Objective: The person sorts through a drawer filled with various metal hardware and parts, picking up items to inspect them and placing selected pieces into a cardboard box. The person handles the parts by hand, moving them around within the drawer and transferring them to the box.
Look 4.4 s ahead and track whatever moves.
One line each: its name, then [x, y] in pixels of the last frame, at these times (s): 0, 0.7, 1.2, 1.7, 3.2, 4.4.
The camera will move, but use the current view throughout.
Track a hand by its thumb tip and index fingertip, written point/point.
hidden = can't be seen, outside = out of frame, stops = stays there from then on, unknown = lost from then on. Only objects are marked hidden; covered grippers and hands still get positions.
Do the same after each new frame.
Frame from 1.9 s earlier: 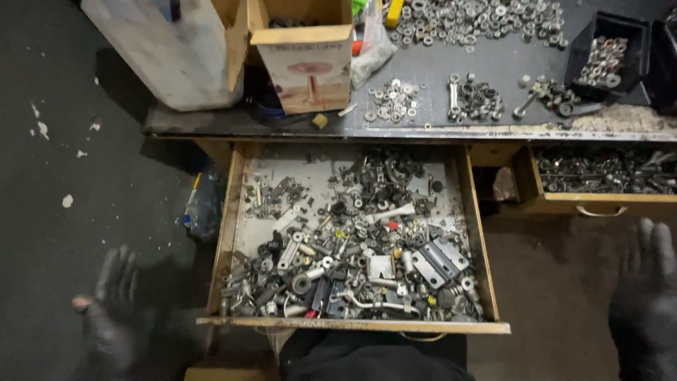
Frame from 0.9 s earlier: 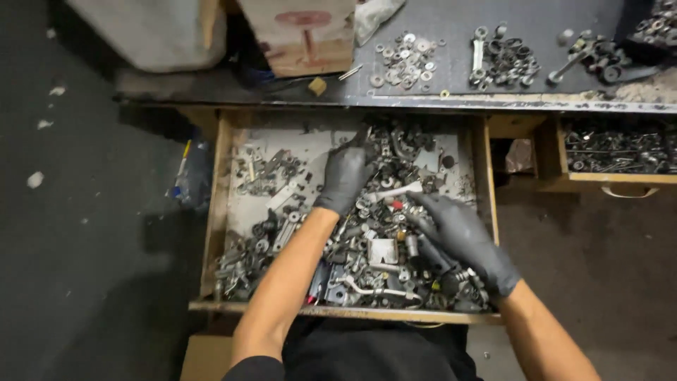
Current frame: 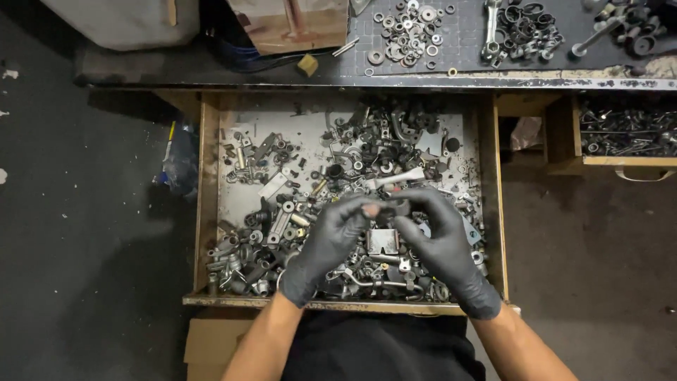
small dark screw: hidden hidden [397, 206] [567, 250] hidden hidden
left hand: [371, 203]/[381, 215] [381, 170]/[379, 158] [402, 217]/[400, 204] [389, 157]/[398, 155] [335, 233]/[319, 211] [354, 165]/[357, 164]
right hand: [389, 223]/[391, 195] [424, 224]/[424, 200] [408, 210]/[401, 191] [561, 259]/[573, 240] [432, 213]/[435, 187] [406, 245]/[402, 214]

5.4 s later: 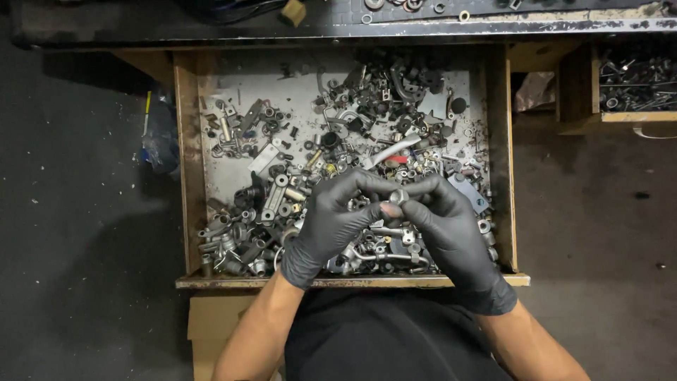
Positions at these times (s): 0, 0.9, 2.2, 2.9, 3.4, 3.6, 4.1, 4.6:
large silver hex nut: [398, 198] [389, 196] [425, 176] [363, 151] hidden hidden hidden hidden
dark threaded bolt: [413, 198] [409, 194] [443, 175] outside hidden hidden hidden hidden
left hand: [400, 207]/[394, 185] [399, 209]/[391, 183] [432, 193]/[431, 158] [367, 165]/[363, 147] [345, 244]/[324, 235] [346, 209]/[328, 199] [341, 126]/[341, 110] [351, 133]/[350, 124]
right hand: [403, 202]/[397, 187] [409, 191]/[410, 176] [447, 175]/[442, 168] outside [429, 137]/[423, 118] [367, 144]/[358, 124] [374, 191]/[376, 163] [366, 150]/[369, 124]

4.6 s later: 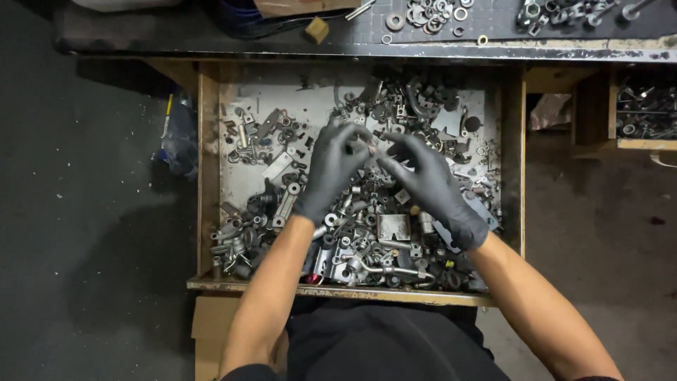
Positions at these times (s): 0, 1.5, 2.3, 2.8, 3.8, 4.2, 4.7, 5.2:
open cardboard lamp box: [305, 7] [305, 7] [305, 7] [305, 7] outside [319, 28] [571, 20] [540, 64]
left hand: [366, 148]/[365, 140] [352, 165]/[351, 164] [313, 212]/[304, 174] [260, 121]/[232, 99] [311, 139]/[308, 118] [302, 124]/[284, 127] [311, 109]/[309, 103] [336, 110]/[337, 106]
right hand: [379, 167]/[383, 142] [352, 175]/[344, 160] outside outside outside [345, 106]/[378, 85] [506, 124]/[582, 124] [518, 168]/[564, 174]

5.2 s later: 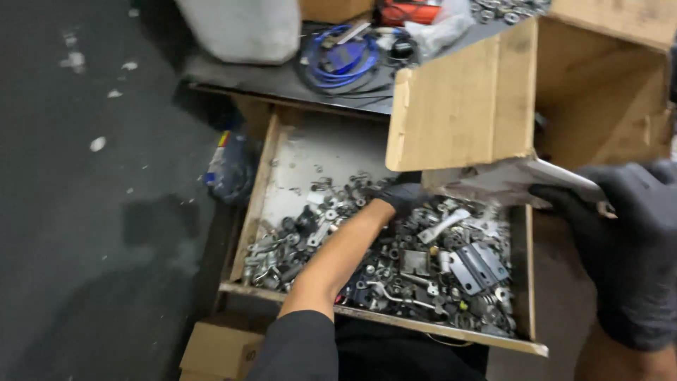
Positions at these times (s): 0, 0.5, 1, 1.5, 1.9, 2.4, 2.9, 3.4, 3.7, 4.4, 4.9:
open cardboard lamp box: [555, 116] [503, 134] [359, 117] [302, 122] [296, 121] [311, 131] [291, 131] [296, 134] stops
left hand: [378, 151]/[378, 149] [331, 176]/[313, 145] [410, 208]/[409, 192] [364, 201]/[363, 189] [363, 206]/[361, 195] [348, 215]/[341, 197] [335, 227]/[328, 199] [331, 213]/[327, 206] [308, 208]/[305, 206] [309, 220]/[300, 210] [322, 226]/[320, 220]
right hand: [540, 186]/[575, 191] [485, 207]/[525, 205] [359, 174]/[370, 167] [310, 169]/[313, 166] [295, 159]/[299, 159] [312, 171]/[317, 170] [308, 177]/[301, 152] [354, 207]/[351, 196] [340, 209]/[340, 203] [394, 244]/[396, 231] [360, 218]/[358, 210]

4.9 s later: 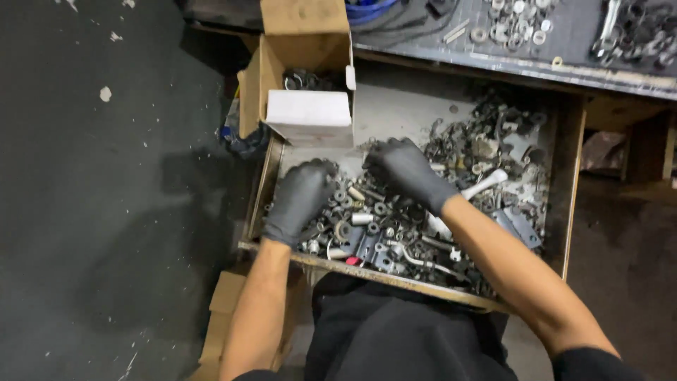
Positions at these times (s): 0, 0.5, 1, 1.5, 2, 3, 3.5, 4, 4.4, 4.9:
left hand: [334, 186]/[333, 179] [340, 175]/[342, 172] [331, 121]/[316, 68] [318, 170]/[322, 148] [374, 175]/[376, 178] [340, 198]/[340, 178] [303, 168]/[305, 169] [336, 186]/[341, 173] [335, 172]/[330, 170] [377, 190]/[371, 170]
right hand: [375, 177]/[373, 170] [344, 56]/[334, 18] [367, 191]/[366, 181] [348, 174]/[349, 166] [390, 186]/[390, 177] [415, 236]/[416, 217] [376, 204]/[376, 190] [367, 236]/[369, 220] [384, 244]/[387, 233] [394, 223]/[390, 209]

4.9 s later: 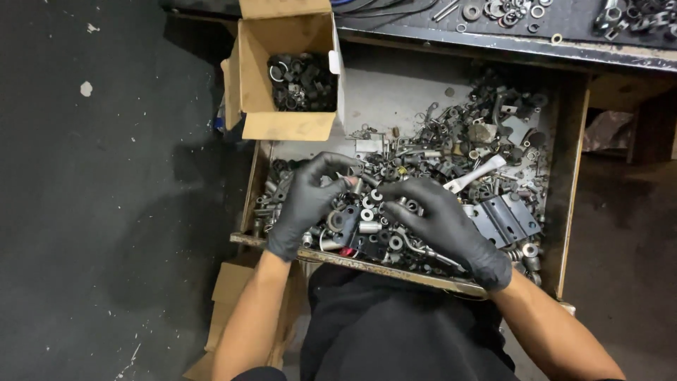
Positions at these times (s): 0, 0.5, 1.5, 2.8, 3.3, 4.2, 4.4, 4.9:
short silver sleeve: [358, 176] [375, 214] hidden hidden hidden hidden hidden hidden
left hand: [363, 181]/[357, 160] [383, 222]/[372, 203] [345, 188]/[344, 174] [338, 159]/[337, 149] [346, 157]/[348, 156] [436, 145]/[441, 144] [505, 106]/[503, 110] [453, 78]/[462, 73]
right hand: [381, 215]/[378, 200] [377, 224]/[372, 195] [402, 215]/[401, 194] [391, 166]/[388, 162] [460, 181]/[451, 168] outside outside [612, 144]/[609, 130]

